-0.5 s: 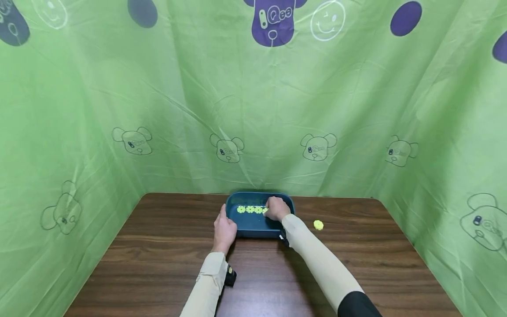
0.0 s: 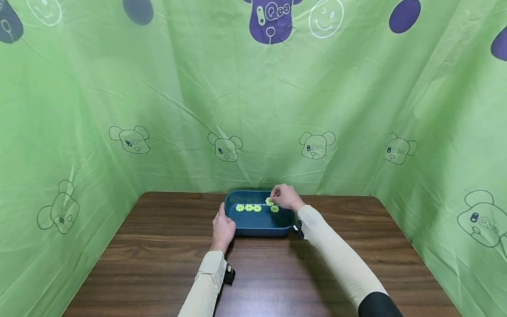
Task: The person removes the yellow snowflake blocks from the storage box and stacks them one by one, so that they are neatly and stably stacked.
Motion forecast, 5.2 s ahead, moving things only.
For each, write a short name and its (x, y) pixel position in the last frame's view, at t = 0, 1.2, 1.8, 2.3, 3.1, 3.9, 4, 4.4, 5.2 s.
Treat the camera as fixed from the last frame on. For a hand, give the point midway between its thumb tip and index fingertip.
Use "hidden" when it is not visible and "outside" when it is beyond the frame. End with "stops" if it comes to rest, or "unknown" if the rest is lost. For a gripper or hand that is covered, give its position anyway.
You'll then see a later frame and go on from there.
yellow snowflake block: (269, 202) (317, 220) stops
right hand: (270, 201) (319, 219) (318, 220) (319, 222) (320, 222) (312, 209) (310, 201) (282, 190) (254, 211)

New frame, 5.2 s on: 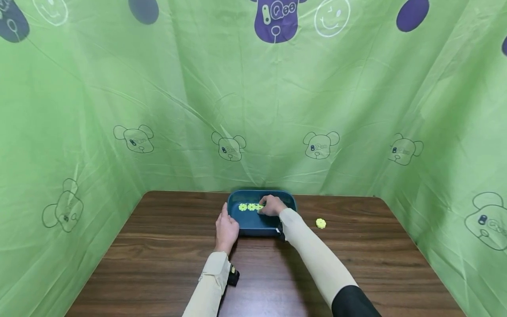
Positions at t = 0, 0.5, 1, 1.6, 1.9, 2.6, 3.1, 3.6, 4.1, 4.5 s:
yellow snowflake block: (260, 207) (261, 210) (262, 212) (304, 201) (319, 211) (320, 221) stops
right hand: (257, 210) (260, 213) (261, 211) (305, 200) (321, 211) (323, 220) (323, 221) (323, 223) (324, 223) (317, 210)

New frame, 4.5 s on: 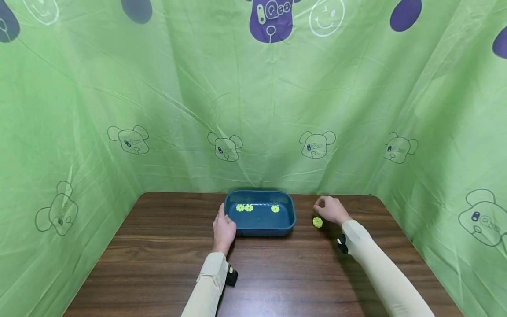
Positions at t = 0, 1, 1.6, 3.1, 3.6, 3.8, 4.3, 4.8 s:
yellow snowflake block: (275, 209) hidden (270, 209) (302, 202) (318, 218) stops
right hand: (314, 209) (273, 210) (271, 211) (305, 202) (321, 217) stops

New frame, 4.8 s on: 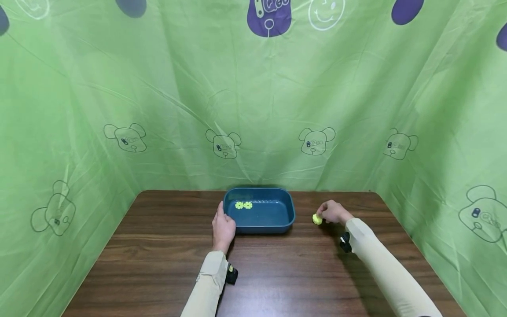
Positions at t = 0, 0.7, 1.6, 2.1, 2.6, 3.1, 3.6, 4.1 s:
yellow snowflake block: (248, 205) (248, 205) (248, 205) (247, 205) (248, 206) (252, 209) (279, 197) (316, 211)
right hand: (320, 217) (320, 218) (278, 189) (247, 206) (247, 209) (252, 208) (280, 195) (318, 208)

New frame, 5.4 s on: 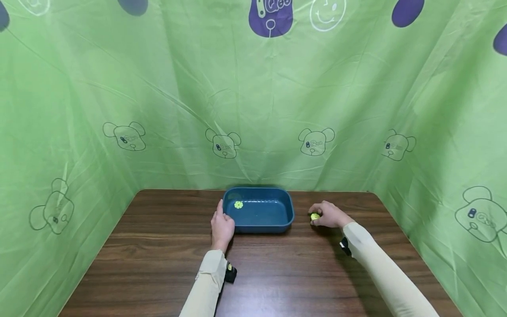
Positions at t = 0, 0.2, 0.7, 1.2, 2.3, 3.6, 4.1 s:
yellow snowflake block: (238, 204) (238, 204) (238, 204) (238, 204) (237, 205) (256, 204) (312, 201)
right hand: (310, 220) (311, 221) (312, 221) (305, 210) (237, 204) (254, 202) (311, 198)

